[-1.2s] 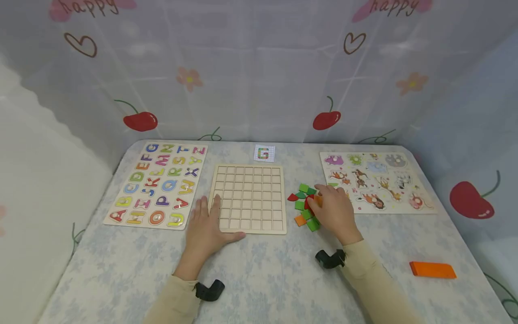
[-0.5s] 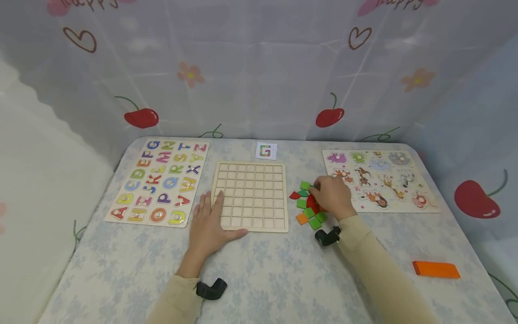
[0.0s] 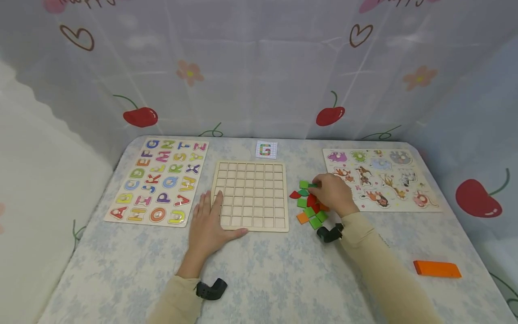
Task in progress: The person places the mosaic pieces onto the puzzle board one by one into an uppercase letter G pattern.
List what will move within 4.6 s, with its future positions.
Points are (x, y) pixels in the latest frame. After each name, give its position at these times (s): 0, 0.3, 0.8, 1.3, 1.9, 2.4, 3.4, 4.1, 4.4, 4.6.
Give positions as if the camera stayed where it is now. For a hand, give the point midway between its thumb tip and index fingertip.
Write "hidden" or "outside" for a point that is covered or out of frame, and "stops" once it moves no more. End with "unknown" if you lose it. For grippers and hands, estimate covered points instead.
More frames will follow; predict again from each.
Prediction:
dark green quarter-circle tile: (313, 185) (312, 185) (313, 183) (311, 184) (290, 172) (265, 173) (258, 174) stops
right hand: (313, 187) (313, 185) (315, 185) (313, 184) (292, 175) (268, 174) (260, 177) (301, 176) (319, 191) (321, 197)

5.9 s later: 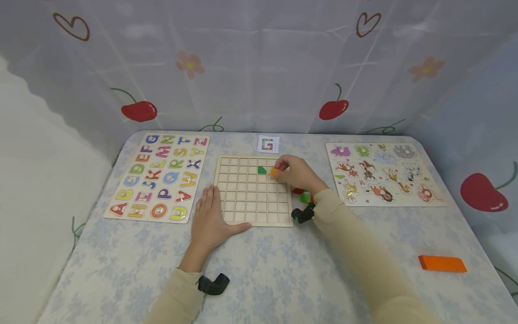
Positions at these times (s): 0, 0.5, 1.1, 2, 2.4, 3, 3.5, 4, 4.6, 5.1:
orange square tile: (275, 172) (252, 169) stops
light green square tile: (306, 179) (306, 179) (306, 179) (305, 178) (306, 180) (296, 171) (253, 168) (242, 169) stops
right hand: (277, 172) (254, 169) (253, 170) (305, 177) (310, 182) (299, 172) (256, 169) (245, 168) (253, 169) (299, 174)

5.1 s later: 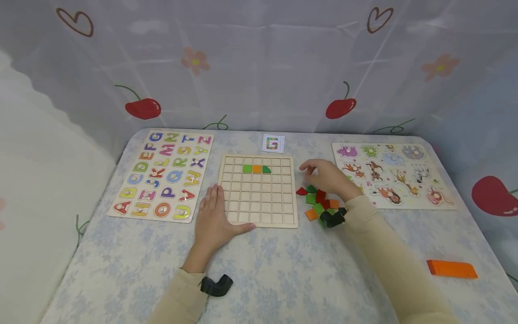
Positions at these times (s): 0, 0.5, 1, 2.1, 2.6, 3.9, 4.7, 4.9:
dark green quarter-circle tile: (311, 189) (311, 188) (313, 184) (290, 171) (246, 168) (234, 174) (236, 170) (237, 169)
right hand: (304, 174) (313, 188) (314, 183) (295, 169) (251, 167) (239, 173) (239, 170) (243, 170)

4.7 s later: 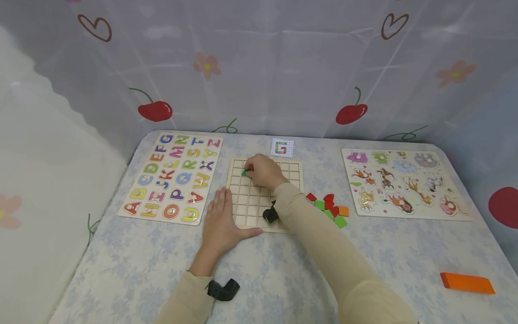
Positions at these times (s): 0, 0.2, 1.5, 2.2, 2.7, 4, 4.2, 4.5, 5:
light green square tile: (320, 204) (320, 204) (320, 204) (270, 182) (246, 179) stops
right hand: (248, 173) (252, 174) (323, 205) (274, 181) (249, 180) (308, 194) (323, 198) (342, 208) (345, 213)

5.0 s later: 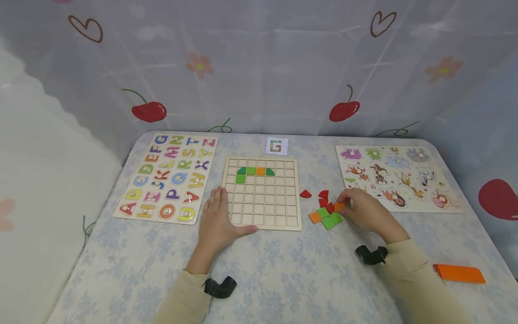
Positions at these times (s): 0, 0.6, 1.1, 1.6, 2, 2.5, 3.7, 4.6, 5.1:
orange square tile: (339, 206) (321, 193) (281, 187) (249, 188) (240, 188) stops
light green square tile: (323, 212) (323, 212) (323, 212) (323, 212) (323, 212) (323, 212) (322, 212) (317, 205) (272, 193)
right hand: (340, 209) (323, 194) (283, 186) (251, 187) (242, 187) (241, 190) (323, 215) (318, 204) (273, 192)

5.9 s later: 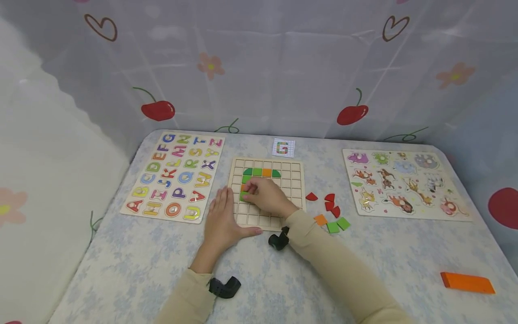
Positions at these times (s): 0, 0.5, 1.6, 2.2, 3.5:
red quarter-circle tile: (311, 196) (311, 196) (311, 197) (312, 194) (244, 206)
right hand: (245, 196) (246, 199) (313, 195) (314, 197) (245, 209)

